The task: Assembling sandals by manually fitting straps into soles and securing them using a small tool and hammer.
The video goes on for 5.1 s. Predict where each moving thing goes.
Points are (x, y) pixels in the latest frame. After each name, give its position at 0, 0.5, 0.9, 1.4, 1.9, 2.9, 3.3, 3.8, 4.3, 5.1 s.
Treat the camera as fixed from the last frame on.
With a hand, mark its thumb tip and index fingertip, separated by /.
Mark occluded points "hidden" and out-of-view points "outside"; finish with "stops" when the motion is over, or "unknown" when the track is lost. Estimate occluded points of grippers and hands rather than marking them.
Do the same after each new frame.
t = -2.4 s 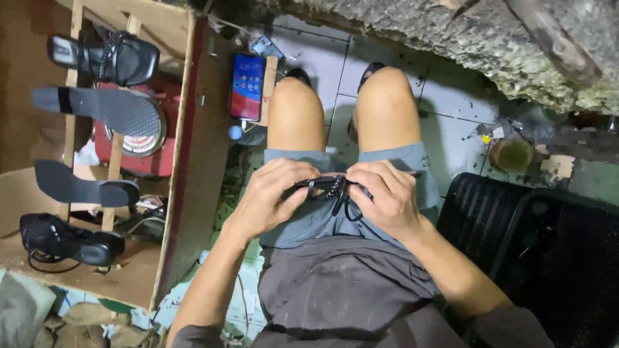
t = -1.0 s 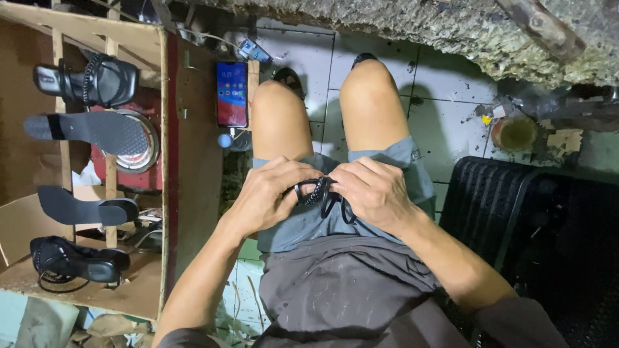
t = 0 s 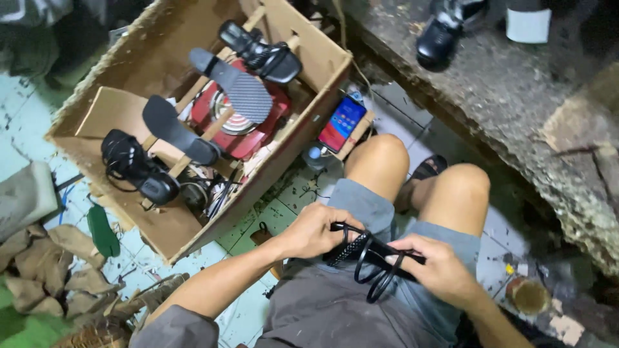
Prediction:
black strappy sandal upper: (372, 253) (251, 204) (196, 107) (190, 100) (190, 100) (196, 87) stops
black heeled outsole: (179, 130) (179, 130) (179, 130) (171, 129) (172, 127) (180, 115) stops
black strappy sandal upper: (137, 166) (137, 166) (137, 166) (137, 166) (137, 166) (137, 166) (126, 158) (134, 145) (136, 148) (155, 141)
left hand: (354, 234)/(363, 229) (233, 187)/(244, 175) (111, 139)/(95, 126) (215, 157)/(186, 142) (212, 153)/(188, 140) (216, 148)/(197, 132) (165, 171)/(139, 170) (168, 166)/(144, 158) (173, 171)/(146, 165) (306, 153)/(305, 139)
right hand: (391, 262)/(385, 247) (298, 205)/(293, 192) (228, 123)/(231, 118) (248, 112)/(267, 114) (254, 103)/(260, 103) (233, 127)/(237, 121) (417, 155)/(415, 152) (475, 204)/(474, 200) (481, 224)/(480, 219) (463, 218)/(461, 213)

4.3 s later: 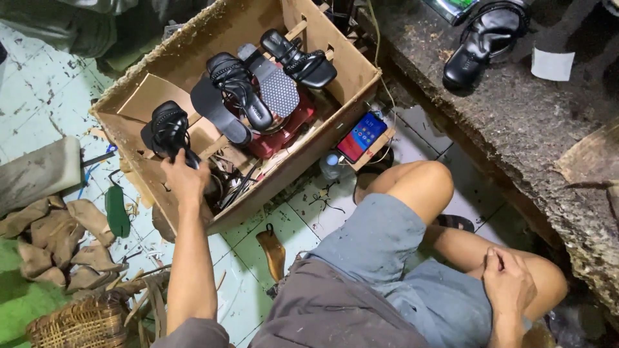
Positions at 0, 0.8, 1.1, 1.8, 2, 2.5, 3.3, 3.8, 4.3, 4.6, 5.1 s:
black strappy sandal upper: (173, 133) (187, 128) stops
left hand: (203, 160)/(180, 151) (333, 156)/(334, 143) (435, 177)/(433, 170) (440, 181)/(440, 175) (442, 187)/(439, 181) (444, 185)/(443, 178) (440, 173)/(434, 173) (442, 182)/(438, 177) (443, 181)/(438, 175) (442, 184)/(439, 178) (437, 192)/(440, 179)
right hand: (493, 252)/(492, 248) (475, 244)/(474, 240) (456, 243)/(457, 241) (464, 244)/(461, 242) (460, 253)/(458, 251) (451, 239)/(448, 238) outside (594, 288)/(519, 265) (460, 188)/(461, 195) (457, 187)/(456, 194) (451, 186)/(449, 193)

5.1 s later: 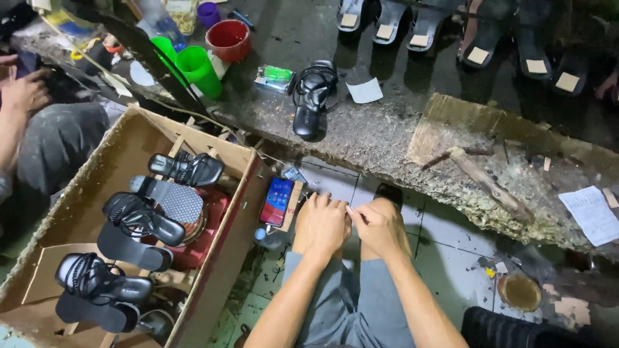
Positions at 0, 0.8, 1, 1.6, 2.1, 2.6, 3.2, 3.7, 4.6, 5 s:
wooden-handled hammer: (484, 180) (484, 180) (484, 180) (484, 180) (484, 180) (484, 180) (484, 180) (484, 160) (379, 246) (378, 245)
left hand: (346, 217)/(344, 204) (344, 219)/(343, 208) (336, 216)/(336, 209) (339, 207)/(339, 203) (237, 229)/(234, 226) (181, 242)/(160, 228) (190, 228)/(160, 219) (186, 238)/(156, 222) (173, 235)/(157, 219) (183, 225)/(157, 218)
right hand: (350, 208)/(352, 214) (345, 205)/(346, 212) (356, 201)/(353, 187) (353, 202)/(352, 185) (352, 204)/(349, 201) (345, 209)/(341, 207) (346, 211)/(342, 210) (474, 171)/(490, 157) (378, 257)/(385, 246) (380, 256)/(386, 247)

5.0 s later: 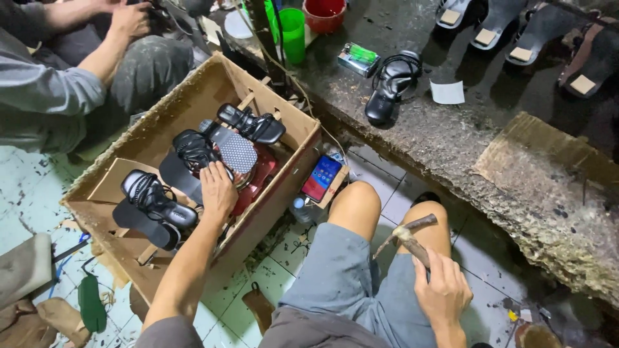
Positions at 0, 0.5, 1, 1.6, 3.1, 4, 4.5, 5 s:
black strappy sandal upper: (200, 156) (183, 153) (369, 278) (386, 294) (369, 260) (383, 275) (377, 263) (388, 295)
black heeled outsole: (178, 176) (178, 176) (178, 176) (178, 176) (178, 176) (189, 178) (491, 285) (466, 314)
wooden-handled hammer: (416, 248) (423, 255) (454, 269) (484, 252) (557, 179) (553, 200) stops
left hand: (237, 174)/(217, 161) (194, 175)/(194, 153) (370, 225)/(368, 204) (404, 247)/(406, 234) (406, 317)/(432, 307) (202, 173)/(194, 172) (415, 315)/(415, 286) (368, 246)/(361, 238)
right hand: (419, 258)/(428, 251) (423, 261)/(432, 253) (447, 282)/(454, 280) (457, 255)/(451, 255) (552, 191)/(569, 192) (427, 284)/(424, 267) (484, 290)/(483, 312) (468, 317)/(462, 300)

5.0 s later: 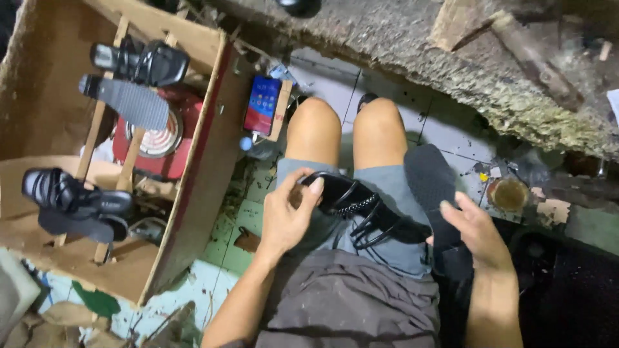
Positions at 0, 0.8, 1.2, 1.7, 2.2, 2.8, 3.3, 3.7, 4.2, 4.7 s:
black strappy sandal upper: (363, 211) (358, 202) (361, 208) (362, 210) (350, 225) (332, 247) (347, 210) (371, 206) (363, 189) (358, 194)
black heeled outsole: (440, 208) (379, 233) (381, 234) (384, 236) (366, 240) (345, 255) (356, 226) (391, 225) (374, 211) (371, 214)
left hand: (321, 183)/(314, 173) (369, 211)/(368, 170) (373, 206)/(374, 173) (372, 207)/(376, 177) (345, 198)/(348, 189) (324, 228)/(323, 226) (320, 209)/(307, 178) (396, 205)/(412, 180) (334, 177)/(360, 161) (340, 186)/(363, 181)
right hand: (442, 212)/(435, 196) (386, 238)/(388, 249) (391, 241)/(404, 259) (392, 242)/(399, 257) (373, 242)/(389, 259) (355, 251)/(361, 256) (400, 245)/(399, 213) (428, 231)/(461, 173) (353, 212)/(395, 183) (349, 213)/(389, 189)

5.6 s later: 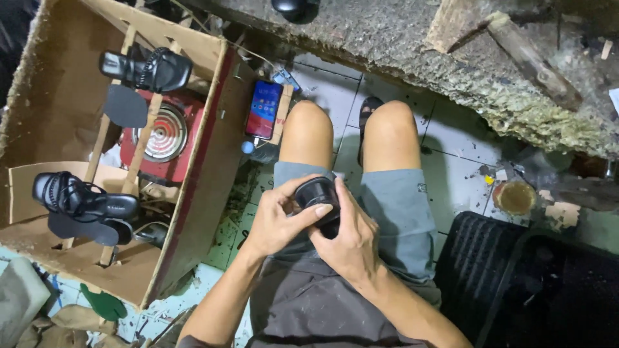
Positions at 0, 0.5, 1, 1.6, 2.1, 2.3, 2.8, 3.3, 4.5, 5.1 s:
black strappy sandal upper: (315, 193) (342, 165) (352, 165) (347, 156) (322, 161) (327, 211) (345, 227) (344, 229) (319, 218) (302, 225)
black heeled outsole: (321, 205) (337, 178) (353, 174) (350, 164) (320, 169) (323, 215) (337, 228) (337, 230) (311, 224) (294, 234)
left hand: (326, 210)/(320, 175) (317, 194)/(302, 162) (322, 198)/(327, 157) (322, 182)/(326, 143) (319, 183)/(323, 143) (317, 181)/(316, 146) (344, 215)/(338, 159) (349, 222)/(340, 165) (316, 221)/(287, 174) (290, 243)/(293, 201)
right hand: (318, 211)/(337, 179) (337, 190)/(344, 145) (328, 177)/(341, 170) (322, 163)/(332, 158) (327, 169)/(339, 166) (326, 202)/(339, 205) (363, 213)/(357, 212) (358, 218)/(359, 219) (314, 229)/(327, 216) (309, 233)/(311, 231)

